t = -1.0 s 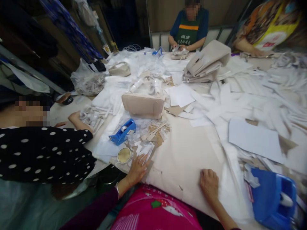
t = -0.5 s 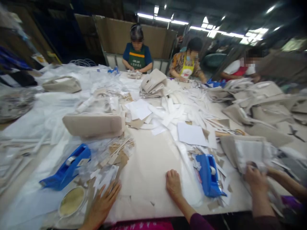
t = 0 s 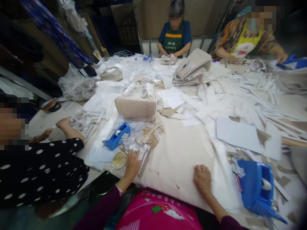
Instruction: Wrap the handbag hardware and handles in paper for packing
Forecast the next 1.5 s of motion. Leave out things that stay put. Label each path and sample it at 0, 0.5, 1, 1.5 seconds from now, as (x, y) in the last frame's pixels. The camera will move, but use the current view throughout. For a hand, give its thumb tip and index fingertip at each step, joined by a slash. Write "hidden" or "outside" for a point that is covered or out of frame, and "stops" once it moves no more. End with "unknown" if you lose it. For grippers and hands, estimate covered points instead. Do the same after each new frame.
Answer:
left hand: (140, 160)/(140, 152) (135, 137)/(135, 136) (138, 125)/(140, 125) (129, 140)/(124, 140)

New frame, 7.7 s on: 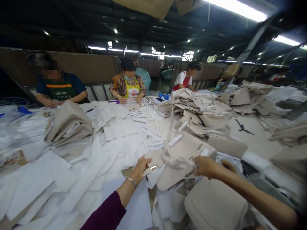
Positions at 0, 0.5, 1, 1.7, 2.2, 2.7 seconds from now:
beige handbag with wrapped straps: (185, 157) (177, 155) (133, 211) hidden outside outside
left hand: (153, 159)/(152, 155) (159, 150)/(159, 147) unknown
right hand: (193, 173)/(192, 171) (169, 140)/(165, 139) unknown

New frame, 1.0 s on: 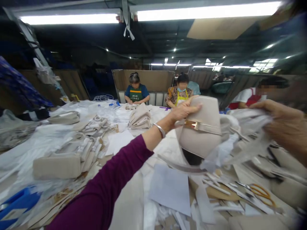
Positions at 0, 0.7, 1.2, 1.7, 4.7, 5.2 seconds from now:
beige handbag with wrapped straps: (183, 188) (60, 225) (89, 227) (90, 227) (117, 166) (117, 166)
white foam wrapping sheet: hidden hidden hidden hidden (163, 131) (153, 141)

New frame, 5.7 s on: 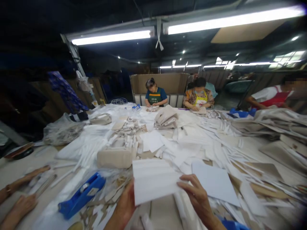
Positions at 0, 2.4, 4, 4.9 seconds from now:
beige handbag with wrapped straps: (161, 211) (161, 211) outside outside
white foam wrapping sheet: (154, 180) (161, 214) (152, 218) (152, 218)
left hand: (136, 183)/(141, 181) (170, 214)/(169, 200) (180, 217)/(184, 216) (179, 207)/(179, 199)
right hand: (185, 189)/(179, 188) (175, 207)/(178, 190) (171, 170)/(170, 172) (194, 228)/outside

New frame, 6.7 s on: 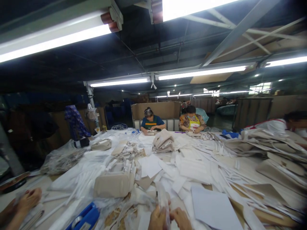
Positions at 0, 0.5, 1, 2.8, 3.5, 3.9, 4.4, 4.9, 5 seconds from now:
beige handbag with wrapped straps: (162, 214) outside outside outside outside outside outside stops

